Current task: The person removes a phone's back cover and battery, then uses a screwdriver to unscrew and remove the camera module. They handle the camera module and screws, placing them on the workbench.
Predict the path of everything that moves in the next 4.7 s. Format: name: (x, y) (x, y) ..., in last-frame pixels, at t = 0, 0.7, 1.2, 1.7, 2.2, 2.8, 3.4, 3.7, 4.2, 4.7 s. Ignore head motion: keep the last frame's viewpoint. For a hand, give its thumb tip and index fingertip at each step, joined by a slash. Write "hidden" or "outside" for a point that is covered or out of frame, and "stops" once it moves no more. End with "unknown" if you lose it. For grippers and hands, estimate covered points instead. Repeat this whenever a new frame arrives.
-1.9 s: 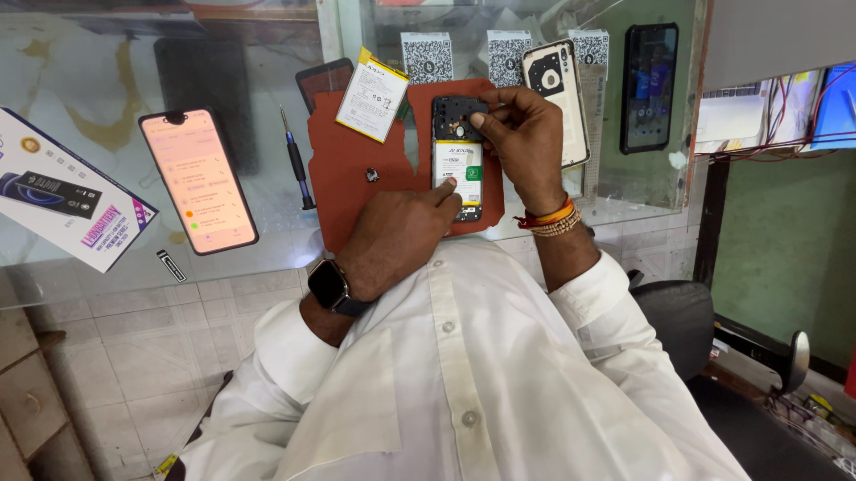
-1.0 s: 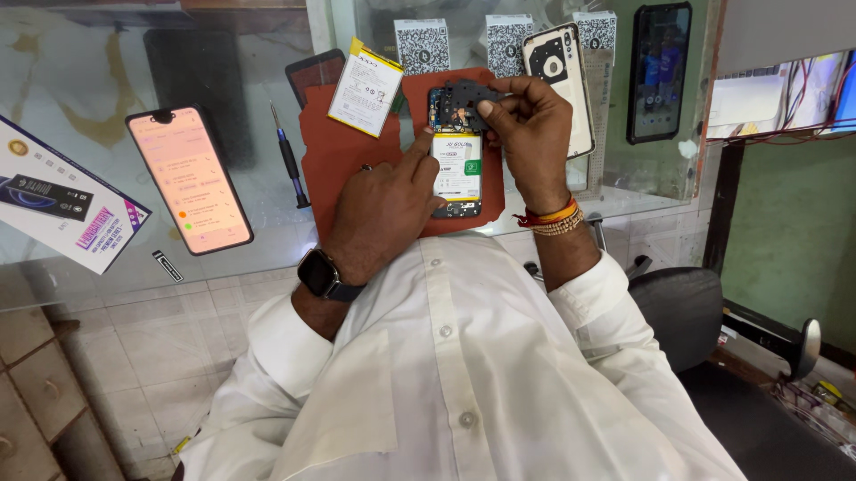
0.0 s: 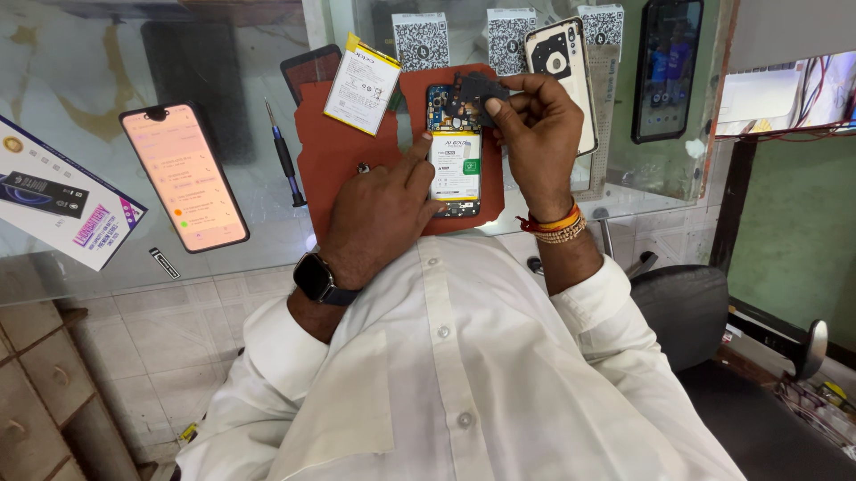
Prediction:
opened phone with exposed battery: (453, 151) (453, 151) (453, 151) (453, 151) (453, 151) (453, 151) (453, 151) (454, 154) (457, 146) (428, 180)
black plastic motherboard cover: (481, 99) (457, 109) (458, 111) (459, 111) (461, 111) (479, 106) (467, 52) stops
left hand: (439, 209)/(423, 170) (441, 212)/(421, 180) (440, 214)/(422, 180) (442, 215)/(422, 181) (443, 216)/(424, 182) (440, 218)/(420, 179) (444, 245)/(426, 198) (425, 235)/(426, 204) (389, 189)/(384, 179) (370, 148)/(390, 63)
right hand: (490, 102)/(500, 83) (477, 112)/(488, 92) (477, 112)/(488, 92) (477, 112)/(487, 93) (478, 111)/(490, 92) (496, 105)/(504, 86) (497, 44)/(511, 19) (440, 182)/(492, 124) (444, 188)/(520, 122) (446, 214)/(451, 110)

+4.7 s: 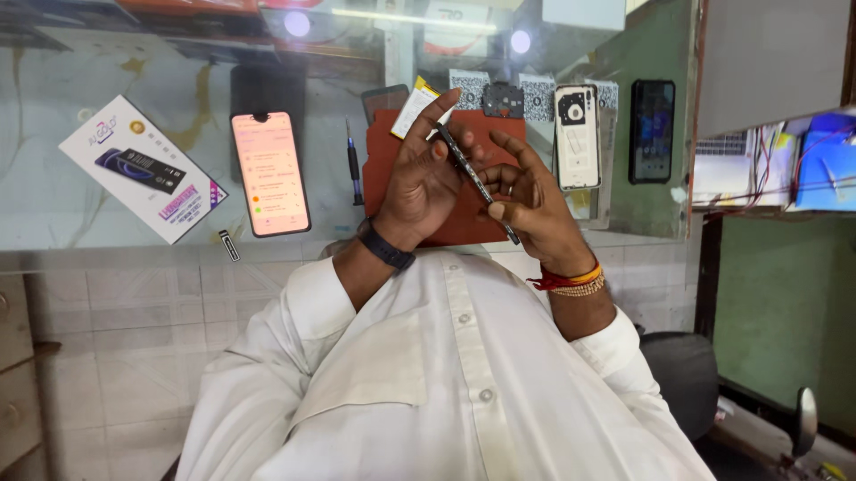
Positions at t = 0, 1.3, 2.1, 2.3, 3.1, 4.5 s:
opened phone with exposed battery: (476, 183) (435, 193) (439, 193) (437, 184) (472, 195) (470, 204)
left hand: (440, 147)/(454, 95) (377, 189)/(433, 101) (409, 190)/(449, 105) (421, 176)/(440, 103) (486, 167)/(470, 131) (464, 187)/(479, 128)
right hand: (491, 209)/(493, 136) (444, 240)/(467, 180) (446, 237)/(449, 169) (454, 221)/(456, 170) (492, 190)/(492, 190) (467, 225)/(475, 177)

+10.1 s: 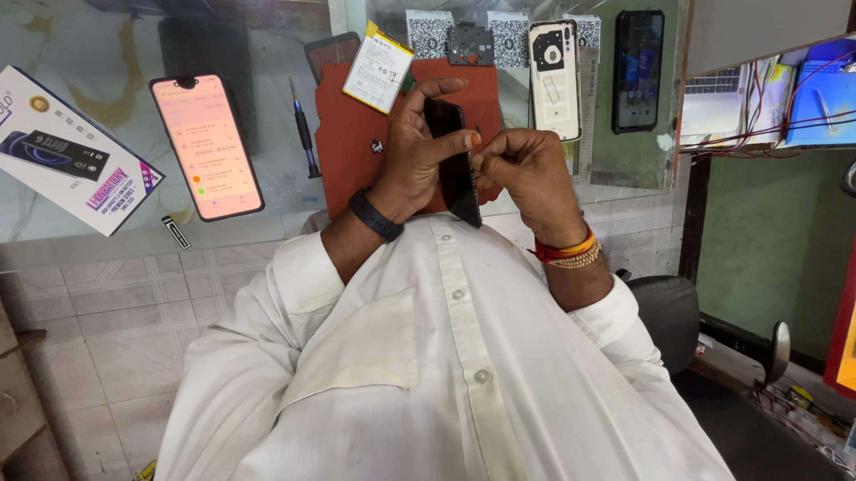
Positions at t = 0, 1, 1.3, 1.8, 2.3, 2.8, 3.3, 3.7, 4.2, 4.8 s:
opened phone with exposed battery: (453, 163) (455, 164) (455, 164) (441, 152) (467, 134) (454, 131) stops
black plastic motherboard cover: (469, 44) (469, 44) (469, 44) (469, 44) (469, 44) (469, 44) (470, 43) (469, 44) (477, 41) (447, 94)
left hand: (476, 138)/(459, 85) (479, 141)/(462, 87) (476, 141)/(461, 85) (429, 155)/(434, 54) (404, 157)/(378, 86) (350, 172)/(340, 142) (391, 196)/(377, 170) (386, 204)/(367, 183) (394, 201)/(375, 181) (401, 190)/(382, 162)
right hand: (482, 160)/(477, 160) (485, 162)/(480, 163) (482, 162)/(479, 163) (448, 218)/(462, 157) (453, 182)/(502, 131) (432, 181)/(488, 138) (489, 67)/(488, 9) (486, 67)/(478, 10) (489, 73)/(484, 21) (476, 112)/(457, 94)

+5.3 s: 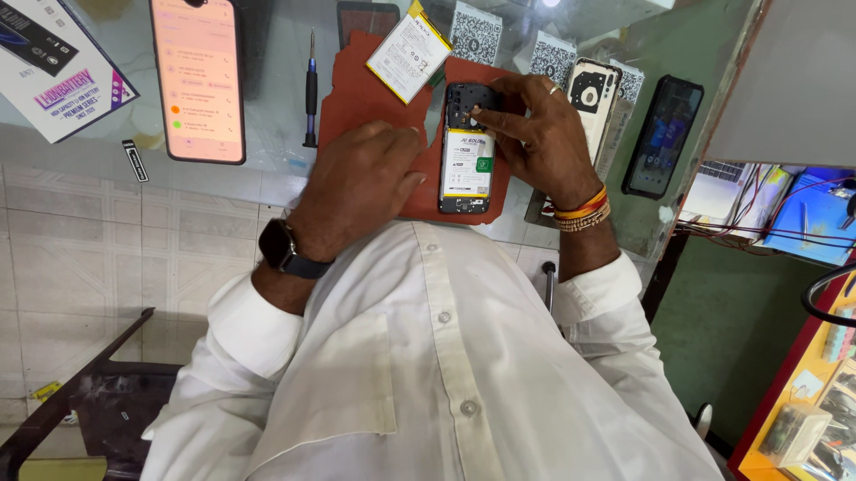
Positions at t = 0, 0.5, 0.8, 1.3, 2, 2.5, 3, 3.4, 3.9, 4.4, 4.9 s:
left hand: (419, 183)/(417, 147) (429, 175)/(423, 150) (433, 161)/(426, 145) (428, 155)/(428, 137) (438, 160)/(447, 131) (436, 150)/(444, 127) (445, 157)/(460, 116) (457, 176)/(451, 135) (462, 185)/(467, 118) (468, 187)/(471, 118) (469, 185)/(474, 115)
right hand: (496, 133)/(474, 112) (495, 135)/(472, 114) (491, 135)/(472, 114) (489, 133)/(472, 112) (490, 140)/(470, 114) (486, 142)/(468, 116) (510, 118)/(502, 91) (506, 103)/(506, 94) (483, 97)/(498, 93) (483, 125)/(497, 102) (483, 130)/(497, 102)

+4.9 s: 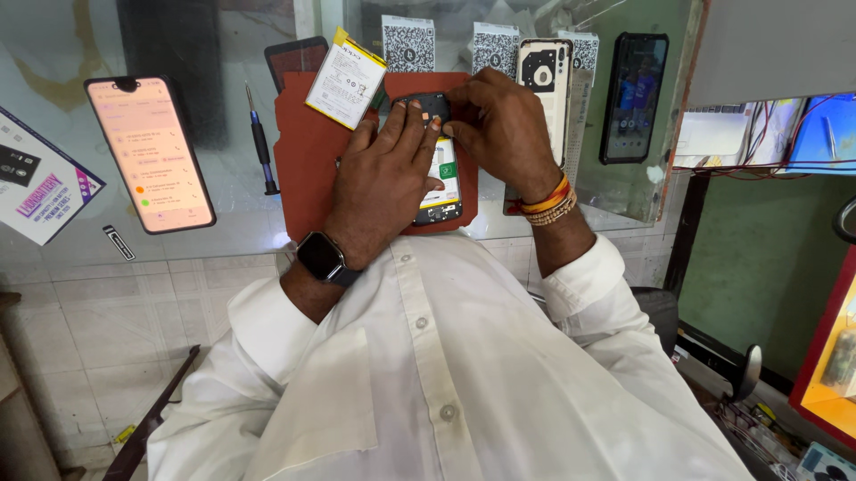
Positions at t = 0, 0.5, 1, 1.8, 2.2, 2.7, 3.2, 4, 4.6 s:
opened phone with exposed battery: (428, 158) (428, 158) (428, 158) (428, 158) (428, 158) (428, 158) (428, 158) (433, 166) (401, 153)
black plastic motherboard cover: (421, 114) (422, 113) (422, 111) (426, 114) (426, 114) (426, 114) (426, 114) (426, 122) (391, 137)
blue and black precision screwdriver: (259, 142) (259, 142) (259, 142) (259, 142) (265, 130) hidden hidden (516, 128) (390, 157)
left hand: (443, 189)/(432, 120) (442, 189)/(432, 122) (446, 193)/(434, 120) (265, 194)/(252, 180) (240, 209)/(223, 189) (392, 208)/(396, 159) (430, 179)/(427, 120) (456, 197)/(436, 125) (466, 185)/(455, 136)
right hand: (447, 130)/(455, 100) (444, 128)/(451, 94) (448, 129)/(453, 99) (348, 196)/(333, 180) (269, 192)/(268, 179) (464, 157)/(455, 135) (463, 156)/(448, 129) (518, 142)/(508, 107) (405, 162)/(398, 123)

